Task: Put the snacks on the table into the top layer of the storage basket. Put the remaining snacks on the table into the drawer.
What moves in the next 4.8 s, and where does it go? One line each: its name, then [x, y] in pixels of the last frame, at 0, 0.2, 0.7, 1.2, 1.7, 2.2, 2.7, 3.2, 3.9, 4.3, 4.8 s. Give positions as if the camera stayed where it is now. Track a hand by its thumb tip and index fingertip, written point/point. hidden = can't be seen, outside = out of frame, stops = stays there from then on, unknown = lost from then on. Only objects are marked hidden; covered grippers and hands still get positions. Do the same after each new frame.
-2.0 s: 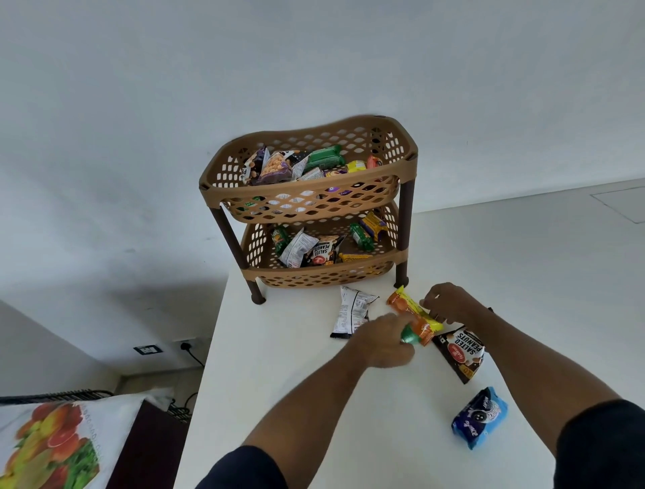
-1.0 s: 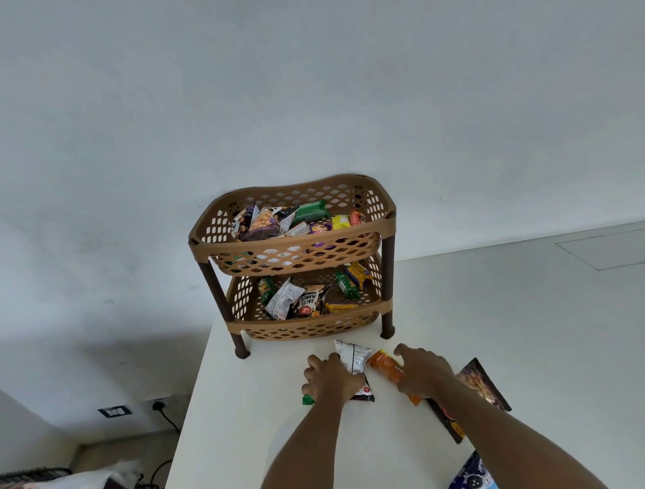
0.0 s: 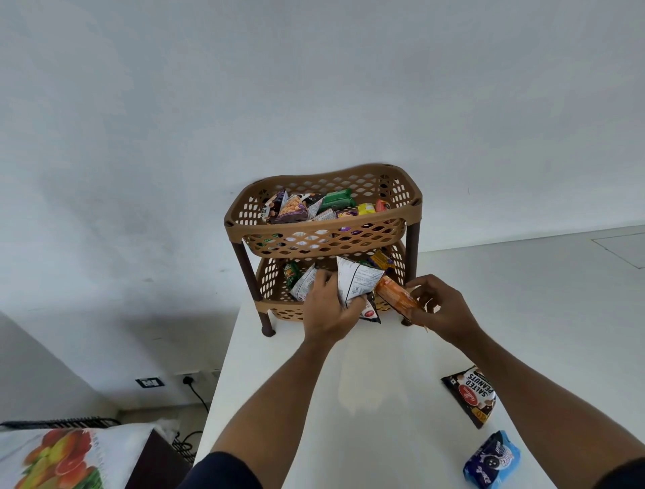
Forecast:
green snack packet: hidden hidden [308, 324] [306, 308] [312, 309] [323, 314] [357, 345] [401, 380] [386, 387] [386, 387] [394, 376]
white and black snack packet: [358, 285] [347, 282] [327, 295] [329, 286] [334, 290] [347, 283] [333, 289] stops
orange and yellow snack packet: [397, 297] [389, 295] [372, 285] stops
dark salted peanuts packet: [474, 393] [474, 393] [474, 393] [474, 393] [474, 393] [474, 393] [474, 393] [474, 393] [478, 390] [467, 389] [442, 393]
blue cookie packet: [492, 460] [492, 460] [492, 460] [492, 460] [492, 460] [492, 460] [492, 460] [492, 460] [492, 460] [476, 438] [401, 390]
left hand: [361, 292]/[351, 272] [350, 287]/[342, 269] [330, 284]/[319, 299] [330, 266]/[320, 282] [338, 271]/[329, 290] [342, 270]/[337, 289] [372, 341]/[376, 339] [401, 392]/[405, 374] outside/[511, 455] [444, 468]/[472, 434] [391, 412]/[387, 377]
right hand: [407, 314]/[406, 291] [399, 312]/[399, 291] [371, 282]/[379, 283] [409, 266]/[412, 271] [400, 291]/[404, 292] [360, 282]/[364, 265] [395, 325]/[392, 319] [457, 404]/[435, 347] [492, 416]/[451, 361] [466, 410]/[449, 367] [428, 404]/[423, 363]

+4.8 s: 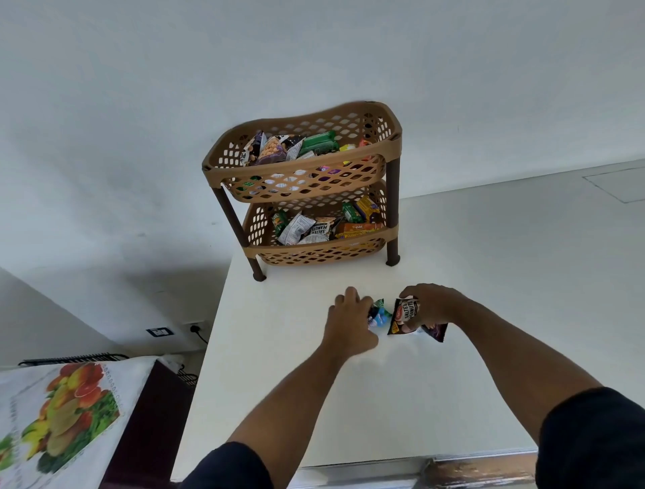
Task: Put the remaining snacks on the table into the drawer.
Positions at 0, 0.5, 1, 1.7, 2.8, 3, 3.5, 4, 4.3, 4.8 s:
green snack packet: [375, 309] [359, 307] [346, 353] [315, 343] [294, 371] stops
dark salted peanuts packet: [413, 317] [393, 317] [374, 330] [337, 383] [326, 363] [328, 361] [345, 356] stops
blue cookie packet: [378, 318] [362, 313] [336, 339] [320, 388] [324, 390] [319, 409] stops
white drawer: [338, 476] [338, 476] [338, 476] [338, 476] [338, 476] [338, 476] [338, 476] [338, 476] [321, 475] [320, 476]
left hand: [370, 337]/[367, 309] [362, 328]/[349, 309] [356, 344]/[333, 338] [322, 343]/[321, 356] [293, 410]/[291, 399] [282, 430]/[280, 418] outside outside outside/[309, 485] outside/[311, 477]
right hand: [404, 330]/[403, 297] [378, 325]/[380, 292] [359, 343]/[358, 307] [317, 366]/[324, 357] [305, 385]/[326, 350] [307, 382]/[325, 338] outside [358, 483]/[349, 471] [366, 482]/[352, 467] [368, 473]/[353, 467]

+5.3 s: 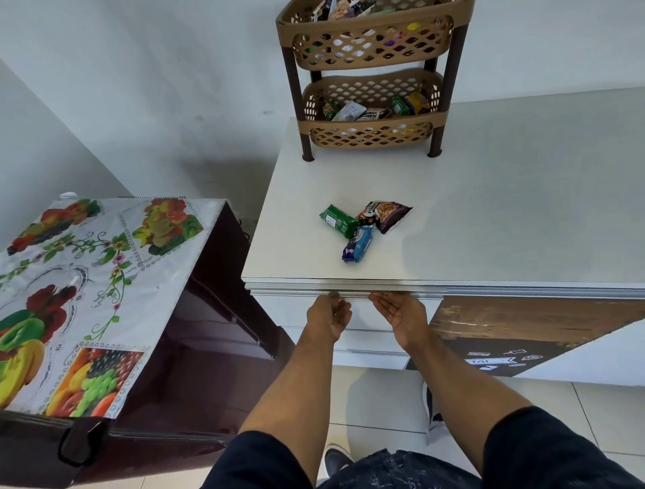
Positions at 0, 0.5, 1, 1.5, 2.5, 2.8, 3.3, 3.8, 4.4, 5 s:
green snack packet: [339, 221] [339, 221] [339, 221] [339, 221] [339, 221] [339, 221] [339, 221] [336, 214] [352, 227] [352, 226]
dark salted peanuts packet: [384, 214] [384, 214] [384, 214] [384, 214] [384, 214] [384, 214] [373, 216] [375, 218] [379, 227] [379, 235]
blue cookie packet: [358, 244] [358, 244] [358, 244] [358, 244] [358, 244] [358, 244] [367, 239] [344, 225] [335, 209] [340, 204]
white drawer: [348, 308] [348, 318] [346, 357] [346, 384] [338, 402] stops
left hand: [337, 306]/[343, 297] [330, 312]/[335, 309] [320, 362]/[332, 360] [315, 375]/[326, 380] [359, 268]/[341, 255] [374, 255]/[354, 234] [363, 253]/[353, 230] [341, 235]/[337, 235] [358, 209]/[334, 218] [355, 206]/[330, 208]
right hand: [387, 299]/[381, 292] [391, 322]/[382, 309] [395, 375]/[381, 358] [399, 409]/[382, 389] [371, 275]/[373, 270] [385, 238]/[372, 200] [389, 239]/[370, 208] [374, 239]/[382, 213] [365, 229]/[395, 214] [372, 250]/[395, 225]

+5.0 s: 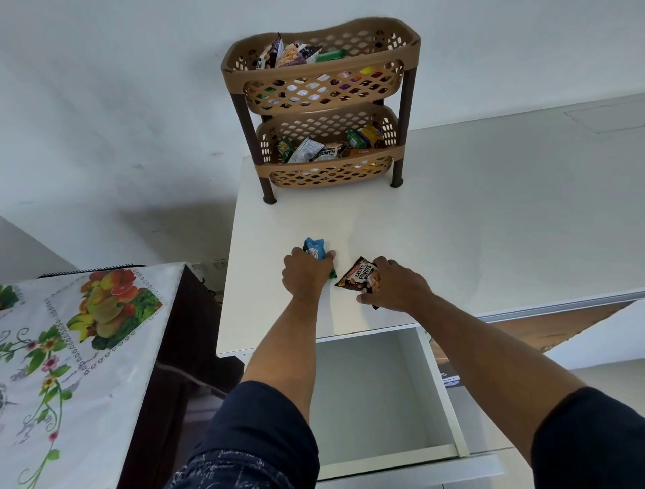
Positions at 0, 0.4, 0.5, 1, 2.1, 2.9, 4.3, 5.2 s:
green snack packet: [332, 272] [326, 285] [327, 292] [326, 343] [349, 417] stops
dark salted peanuts packet: [361, 277] [362, 284] [365, 288] [358, 309] [371, 400] [379, 414] [386, 397] [386, 397]
blue cookie packet: [315, 251] [319, 256] [318, 264] [298, 333] [317, 408] [322, 430] [335, 430] [335, 430]
left hand: [333, 253]/[306, 257] [327, 272]/[315, 266] [328, 276]/[318, 272] [322, 340]/[333, 343] [327, 410]/[315, 394] [325, 424]/[318, 420] [296, 415]/[291, 395] outside
right hand: [360, 299]/[377, 266] [366, 305]/[379, 277] [370, 302]/[382, 279] [366, 328]/[361, 296] [366, 404]/[367, 383] [383, 404]/[381, 390] [387, 413]/[394, 398] [413, 486]/outside

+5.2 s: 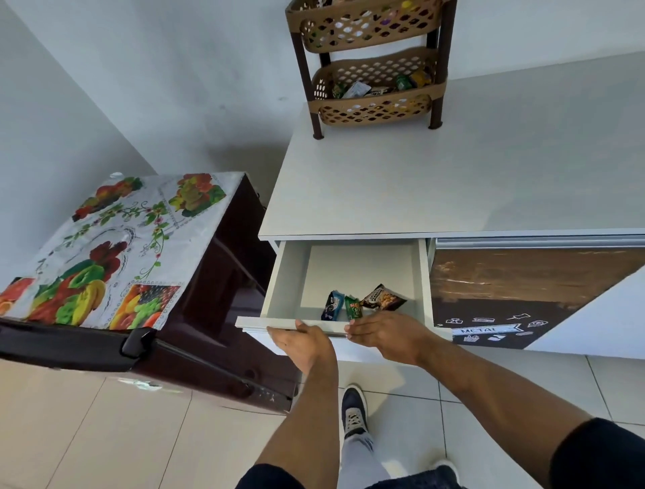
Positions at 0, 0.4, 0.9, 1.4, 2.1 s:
white drawer: [343, 337] [344, 315] [347, 278] [348, 259] [341, 250]
left hand: [298, 322]/[273, 327] [303, 301]/[281, 307] [312, 263]/[313, 273] [316, 252]/[320, 255] [324, 227]/[325, 241]
right hand: [380, 340]/[350, 336] [379, 317]/[352, 311] [378, 272]/[358, 272] [388, 245]/[371, 232] [382, 248]/[377, 225]

